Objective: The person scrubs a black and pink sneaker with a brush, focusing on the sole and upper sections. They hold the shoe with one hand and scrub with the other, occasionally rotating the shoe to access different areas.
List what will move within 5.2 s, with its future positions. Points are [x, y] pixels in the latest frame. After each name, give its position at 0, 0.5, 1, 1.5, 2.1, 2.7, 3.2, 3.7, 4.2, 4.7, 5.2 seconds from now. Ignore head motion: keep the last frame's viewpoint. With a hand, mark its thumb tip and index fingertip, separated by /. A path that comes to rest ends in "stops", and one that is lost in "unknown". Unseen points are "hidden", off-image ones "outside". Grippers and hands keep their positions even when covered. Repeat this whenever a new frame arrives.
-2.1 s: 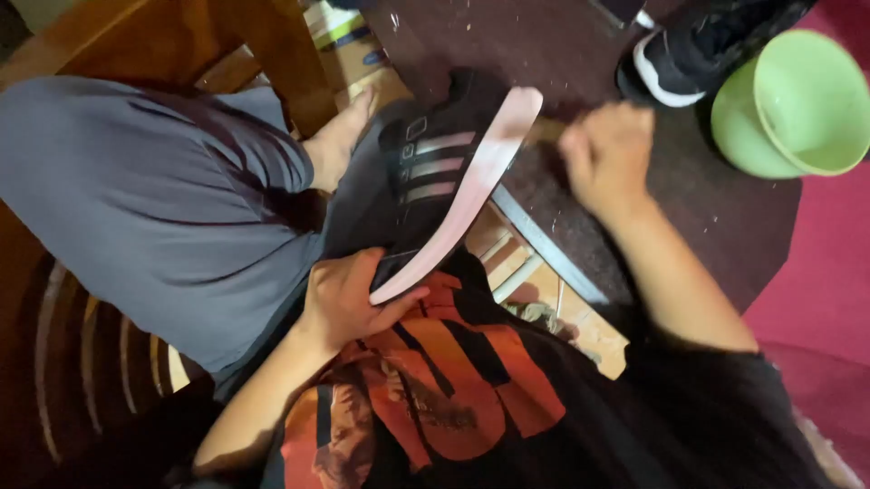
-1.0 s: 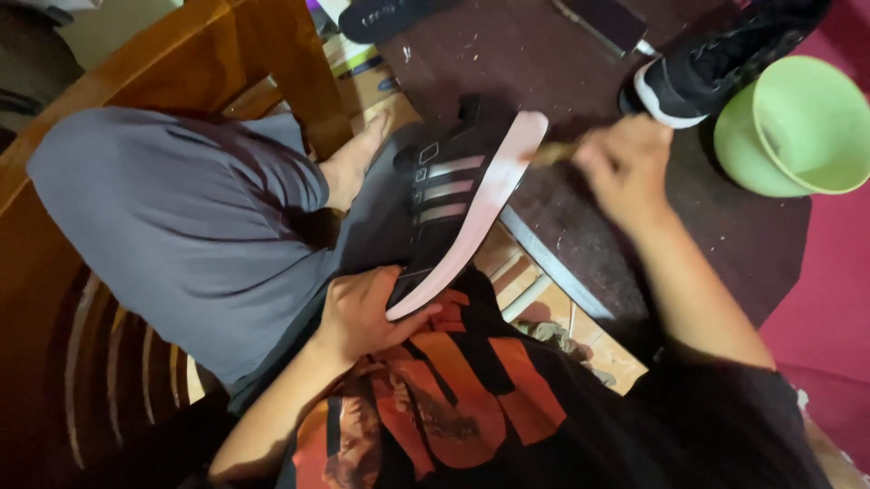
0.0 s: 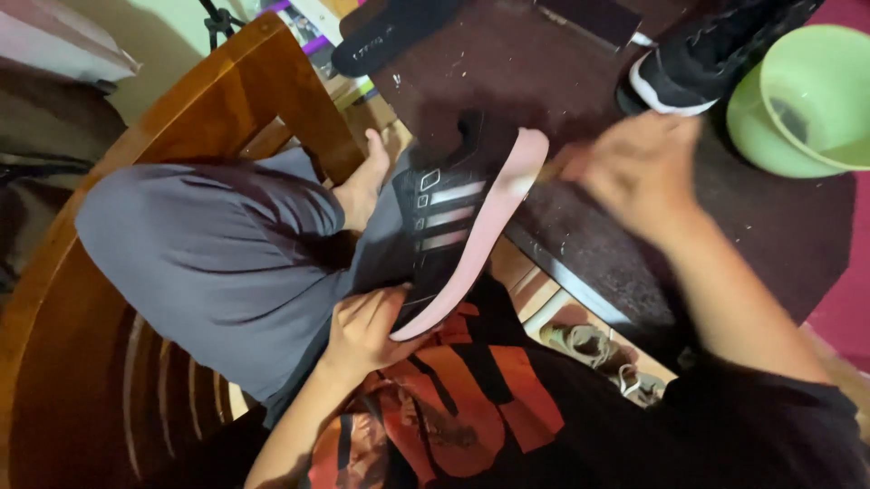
black and pink sneaker: [459, 217] [462, 209] [463, 212] [464, 211] [460, 197] [453, 194] [456, 188] [466, 182] [466, 189] [455, 172] [458, 164]
yellow toothbrush: [552, 170] [537, 188] [547, 186] [585, 159] [554, 180] [527, 228] [528, 225] [543, 196] [526, 244] [504, 281] [503, 269]
left hand: [436, 321]/[410, 292] [435, 320]/[410, 290] [437, 318]/[405, 291] [438, 316]/[417, 290] [432, 301]/[409, 281] [440, 301]/[417, 277] [440, 291]/[436, 260] [442, 295]/[428, 268] [433, 299]/[436, 271] [446, 283]/[441, 260] [455, 275]/[448, 248]
right hand: [579, 156]/[585, 155] [554, 186]/[561, 183] [585, 188]/[565, 175] [613, 199]/[604, 172] [584, 215]/[572, 200] [569, 259]/[560, 259] [569, 256]/[560, 256] [580, 225]/[569, 212] [568, 266]/[558, 269] [554, 289]/[536, 291] [555, 283]/[541, 286]

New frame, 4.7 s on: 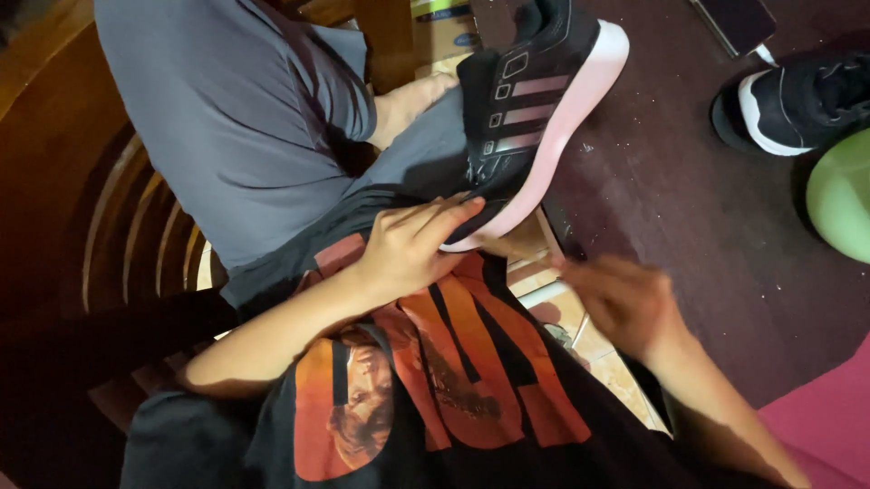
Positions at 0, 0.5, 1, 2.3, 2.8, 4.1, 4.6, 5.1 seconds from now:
black and pink sneaker: [537, 117] [545, 109] [553, 87] [536, 121] [527, 135] [525, 147] [524, 146] [533, 168]
yellow toothbrush: [530, 254] [533, 242] [578, 212] [548, 240] [585, 179] [666, 153] [668, 160] [676, 165]
left hand: [476, 233]/[483, 207] [489, 228]/[496, 196] [509, 207]/[518, 167] [470, 238]/[475, 202] [433, 227]/[444, 198] [415, 199]/[445, 199] [417, 208]/[444, 200] [462, 238]/[466, 236]
right hand: [578, 280]/[560, 275] [580, 275]/[566, 272] [615, 249]/[598, 251] [584, 270]/[568, 265] [606, 219]/[596, 212] [675, 199]/[675, 176] [676, 198]/[676, 177] [689, 216]/[689, 192]

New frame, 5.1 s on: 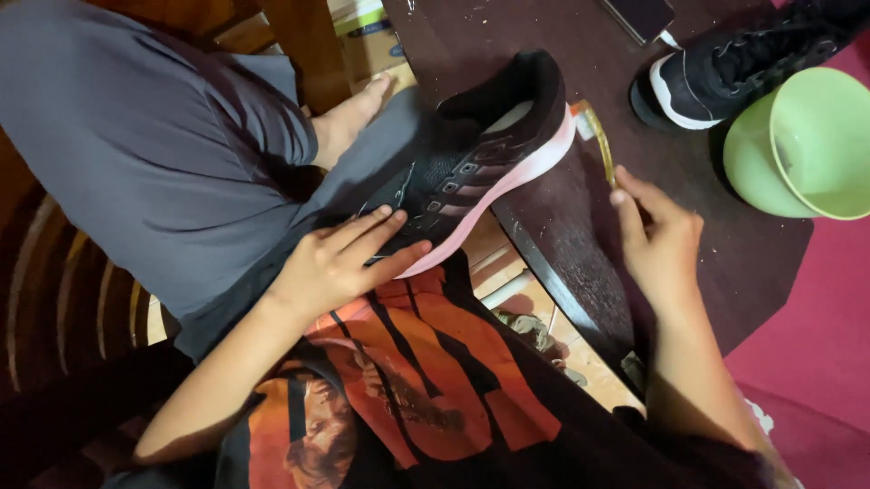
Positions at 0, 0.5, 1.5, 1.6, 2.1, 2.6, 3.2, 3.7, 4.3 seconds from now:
black and pink sneaker: [469, 171] [472, 184] [458, 167] [453, 159] [470, 171] [462, 154] [464, 156] [456, 144] [455, 141]
yellow toothbrush: [604, 149] [595, 159] [587, 171] [576, 180] [601, 152] [537, 185] [552, 167] [567, 162] [544, 166]
left hand: [410, 249]/[415, 246] [415, 270]/[426, 270] [383, 248]/[404, 235] [387, 246]/[400, 224] [385, 256]/[407, 245] [384, 247]/[404, 229] [384, 246]/[404, 229] [387, 245]/[396, 222] [406, 249]/[407, 212]
right hand: [623, 196]/[619, 173] [600, 203]/[600, 172] [595, 222]/[595, 190] [588, 229]/[587, 197] [613, 198]/[613, 167] [557, 231]/[550, 206] [564, 217]/[560, 201] [574, 206]/[574, 185] [560, 212]/[553, 188]

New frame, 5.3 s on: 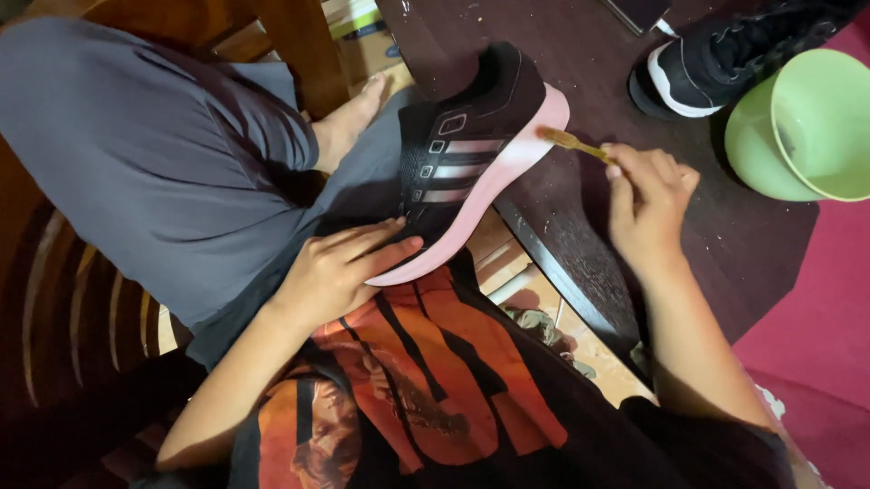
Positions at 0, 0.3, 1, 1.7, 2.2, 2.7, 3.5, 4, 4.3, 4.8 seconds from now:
black and pink sneaker: [469, 168] [470, 171] [468, 166] [457, 164] [462, 164] [476, 166] [528, 75] [545, 99] [535, 101] [512, 103]
yellow toothbrush: [587, 149] [549, 174] [595, 134] [580, 142] [604, 134] [500, 227] [574, 180] [587, 175] [583, 182] [526, 229]
left hand: [392, 269]/[411, 245] [390, 267]/[409, 244] [389, 261]/[408, 241] [384, 260]/[402, 235] [364, 257]/[407, 235] [409, 258]/[434, 240] [472, 181]/[508, 143] [474, 213]/[514, 161] [505, 213]/[507, 170] [512, 229]/[526, 188]
right hand: [618, 168]/[604, 152] [582, 185]/[562, 185] [613, 159]/[604, 140] [601, 169]/[590, 148] [629, 167]/[618, 139] [551, 223]/[527, 220] [596, 192]/[586, 175] [609, 177]/[607, 174] [604, 188]/[601, 181] [550, 223]/[551, 211]

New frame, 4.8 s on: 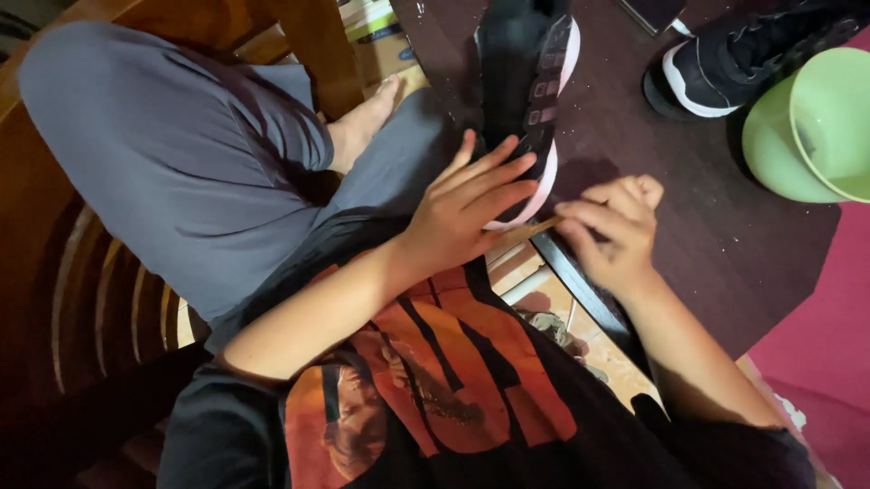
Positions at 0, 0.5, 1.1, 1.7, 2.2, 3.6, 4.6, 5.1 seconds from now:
black and pink sneaker: [526, 101] [519, 86] [521, 83] [515, 86] [518, 87] [520, 97] [513, 99] [512, 96]
yellow toothbrush: [538, 227] [560, 218] [555, 217] [555, 211] [550, 215] [577, 193] [542, 230] [558, 221]
left hand: [525, 225]/[539, 184] [530, 208]/[535, 160] [531, 200]/[536, 157] [521, 195]/[530, 155] [508, 192]/[532, 160] [514, 223]/[517, 182] [501, 238]/[523, 177] [507, 216]/[509, 175]
right hand: [562, 221]/[563, 210] [584, 217]/[586, 205] [581, 213]/[581, 207] [580, 207]/[583, 204] [574, 209]/[576, 208] [597, 188]/[598, 184] [573, 226]/[567, 220] [582, 217]/[582, 207]

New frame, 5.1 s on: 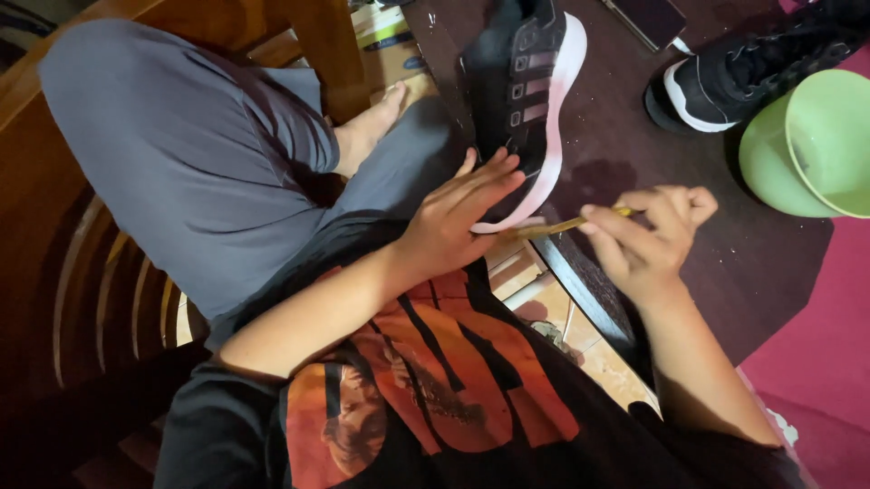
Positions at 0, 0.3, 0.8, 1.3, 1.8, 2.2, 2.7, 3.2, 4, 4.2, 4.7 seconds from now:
black and pink sneaker: [521, 103] [517, 101] [515, 99] [524, 101] [531, 100] [516, 95] [525, 102] [531, 106] [518, 91] [518, 90] [514, 85]
yellow toothbrush: [563, 225] [575, 221] [592, 209] [571, 226] [544, 236] [583, 221] [559, 233] [561, 233] [598, 203] [601, 201] [578, 217]
left hand: [513, 219]/[516, 179] [509, 216]/[522, 186] [512, 218]/[523, 182] [522, 218]/[535, 184] [539, 237]/[553, 180] [504, 209]/[518, 175] [531, 219]/[539, 186] [543, 234]/[548, 185] [515, 202]/[528, 166] [516, 201]/[532, 166] [519, 201]/[522, 159]
right hand: [586, 222]/[586, 212] [595, 215]/[595, 209] [616, 205]/[617, 197] [596, 224]/[594, 217] [564, 233]/[564, 225] [608, 214]/[606, 210] [578, 229]/[578, 225] [582, 230]/[583, 223] [614, 203]/[618, 200] [621, 200]/[627, 200] [597, 214]/[601, 210]

